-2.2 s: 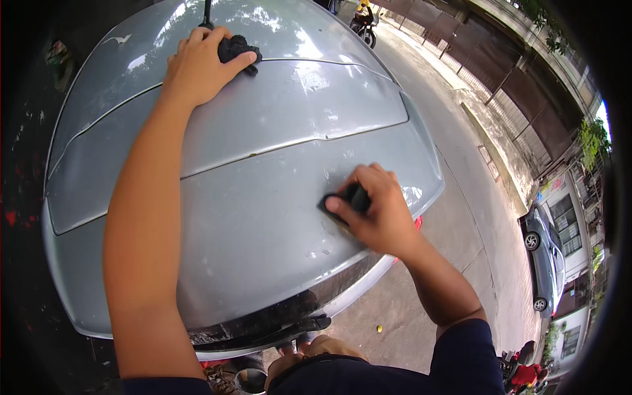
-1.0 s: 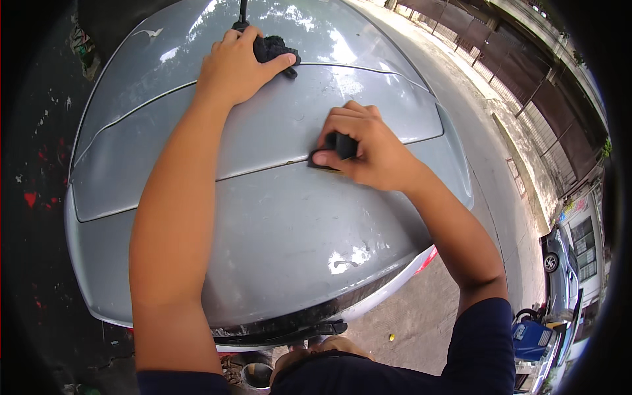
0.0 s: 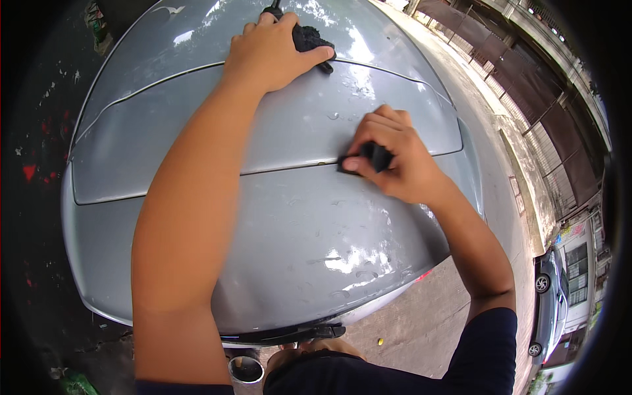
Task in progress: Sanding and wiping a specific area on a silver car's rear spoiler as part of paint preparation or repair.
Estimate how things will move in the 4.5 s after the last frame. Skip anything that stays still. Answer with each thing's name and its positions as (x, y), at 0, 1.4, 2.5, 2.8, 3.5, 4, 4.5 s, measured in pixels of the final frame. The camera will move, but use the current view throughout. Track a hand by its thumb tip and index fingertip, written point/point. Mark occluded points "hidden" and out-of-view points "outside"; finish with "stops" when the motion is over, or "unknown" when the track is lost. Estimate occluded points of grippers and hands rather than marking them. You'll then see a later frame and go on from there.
black sandpaper sheet: (367, 157) (437, 164) (398, 210) (327, 159) (413, 194) (373, 252) (392, 191)
crumpled black rag: (310, 43) (353, 42) (378, 150) (309, 65) (310, 68) (298, 63) (308, 58)
left hand: (326, 55)/(289, 24) (346, 39)/(311, 19) (373, 168)/(358, 137) (312, 57)/(280, 37) (314, 60)/(283, 41) (305, 67)/(273, 51) (318, 64)/(286, 49)
right hand: (352, 169)/(362, 159) (406, 160)/(419, 159) (373, 209)/(393, 205) (309, 161)/(333, 154) (410, 191)/(408, 165) (371, 293)/(371, 241) (388, 226)/(389, 170)

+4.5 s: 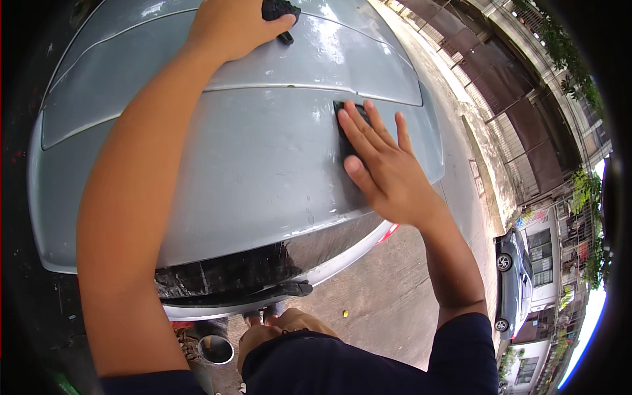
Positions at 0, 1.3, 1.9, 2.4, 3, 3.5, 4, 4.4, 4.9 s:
black sandpaper sheet: (351, 128) (353, 184) (339, 172) (330, 168) (332, 201) (318, 111) (335, 162) (259, 202) (309, 192)
crumpled black rag: (279, 14) (282, 21) (267, 21) (275, 13) (267, 22) (262, 11) (263, 13) stops
left hand: (288, 19)/(261, 6) (285, 26)/(267, 5) (271, 25)/(250, 7) (281, 20)/outside (269, 28)/(244, 3) (273, 22)/outside (270, 23)/outside (278, 18)/outside (281, 16)/outside
right hand: (348, 161)/(347, 111) (360, 223)/(344, 177) (344, 214)/(328, 162) (332, 212)/(322, 153) (331, 251)/(319, 195) (315, 157)/(311, 103) (352, 195)/(334, 145) (311, 249)/(257, 222) (356, 244)/(311, 221)

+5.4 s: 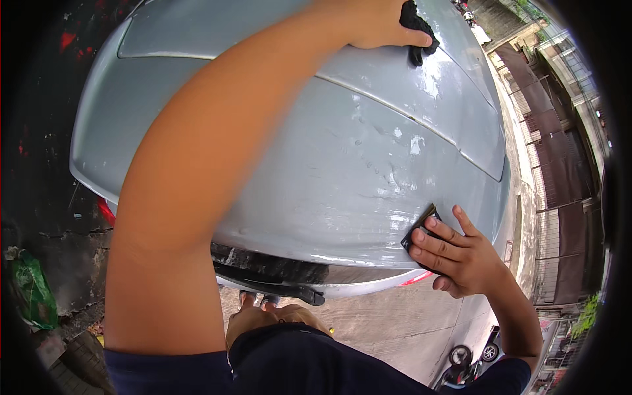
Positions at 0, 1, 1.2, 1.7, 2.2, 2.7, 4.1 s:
black sandpaper sheet: (424, 235) (343, 143) (370, 167) (410, 171) (382, 141) (313, 108) (328, 123)
crumpled black rag: (418, 30) (391, 17) (372, 13) (389, 17) (392, 16) (389, 11) (368, 6)
left hand: (422, 36)/outside (399, 30)/outside (384, 27)/outside (397, 25)/outside (402, 26)/outside (400, 22)/outside (383, 25)/outside
right hand: (423, 281)/(404, 242) (348, 206)/(327, 140) (369, 222)/(359, 159) (396, 213)/(390, 154) (378, 187)/(374, 124) (313, 183)/(304, 112) (311, 173)/(323, 102)

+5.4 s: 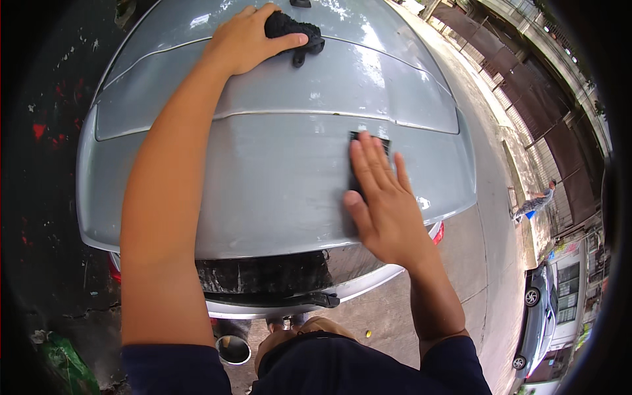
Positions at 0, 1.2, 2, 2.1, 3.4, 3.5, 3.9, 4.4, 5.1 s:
black sandpaper sheet: (367, 158) (285, 138) (311, 137) (335, 138) (390, 150) (388, 154) (368, 160) (281, 199) (271, 200)
crumpled black rag: (292, 33) (299, 29) (263, 36) (260, 36) (281, 29) (278, 30) (279, 32) (287, 30) (287, 28)
left hand: (302, 39)/(277, 13) (308, 35)/(282, 7) (275, 38)/(261, 14) (269, 39)/(255, 16) (290, 35)/(258, 12) (290, 34)/(258, 11) (290, 38)/(259, 14) (298, 45)/(266, 8) (299, 43)/(266, 5)
right hand: (351, 193)/(361, 142) (267, 182)/(272, 128) (300, 180)/(298, 134) (323, 179)/(322, 134) (385, 185)/(387, 144) (385, 179)/(386, 138) (369, 189)/(365, 143) (277, 242)/(267, 183) (267, 237)/(262, 182)

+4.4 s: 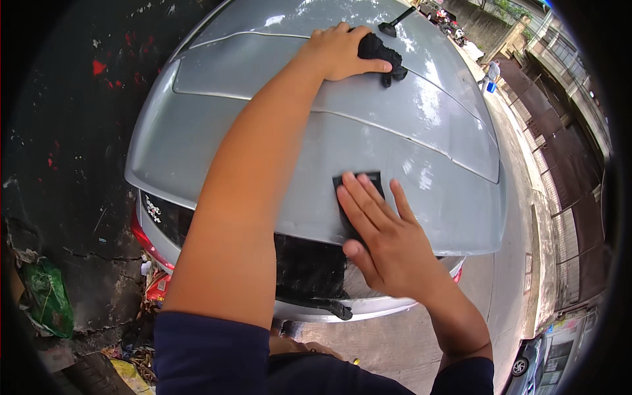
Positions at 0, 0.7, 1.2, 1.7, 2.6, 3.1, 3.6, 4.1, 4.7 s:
black sandpaper sheet: (355, 198) (346, 197) (354, 145) (354, 223) (430, 222) (370, 213) (372, 150) (363, 155) (465, 228)
crumpled black rag: (381, 56) (383, 55) (394, 58) (381, 58) (397, 60) (388, 56) (391, 57) (358, 53) (413, 181)
left hand: (389, 73)/(366, 30) (391, 72)/(368, 27) (398, 72)/(376, 27) (388, 72)/(363, 27) (399, 72)/(374, 31) (396, 68)/(370, 32) (395, 67)/(368, 28) (359, 67)/(359, 33) (409, 188)/(406, 167)
right hand: (342, 235)/(345, 182) (334, 228)/(341, 180) (339, 191)/(346, 144) (337, 258)/(347, 197) (428, 263)/(411, 220) (399, 266)/(356, 230) (380, 204)/(363, 154) (365, 204)/(351, 157) (465, 252)/(463, 215)

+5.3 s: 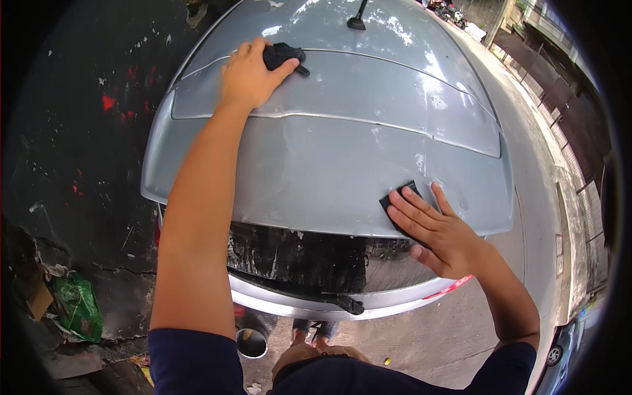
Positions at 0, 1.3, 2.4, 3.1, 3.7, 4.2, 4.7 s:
black sandpaper sheet: (404, 207) (317, 162) (363, 173) (416, 203) (446, 176) (478, 234) (468, 220)
crumpled black rag: (282, 57) (295, 44) (295, 48) (294, 48) (278, 60) (269, 59) (269, 59)
left hand: (299, 59)/(271, 42) (306, 47)/(271, 36) (308, 49)/(275, 38) (303, 53)/(269, 40) (319, 86)/(307, 49) (433, 209)/(431, 148) (327, 170)/(290, 116)
right hand: (403, 238)/(384, 200) (338, 198)/(313, 164) (375, 205)/(357, 164) (415, 224)/(405, 181) (449, 191)/(449, 141) (508, 248)/(498, 211) (457, 206)/(462, 196)

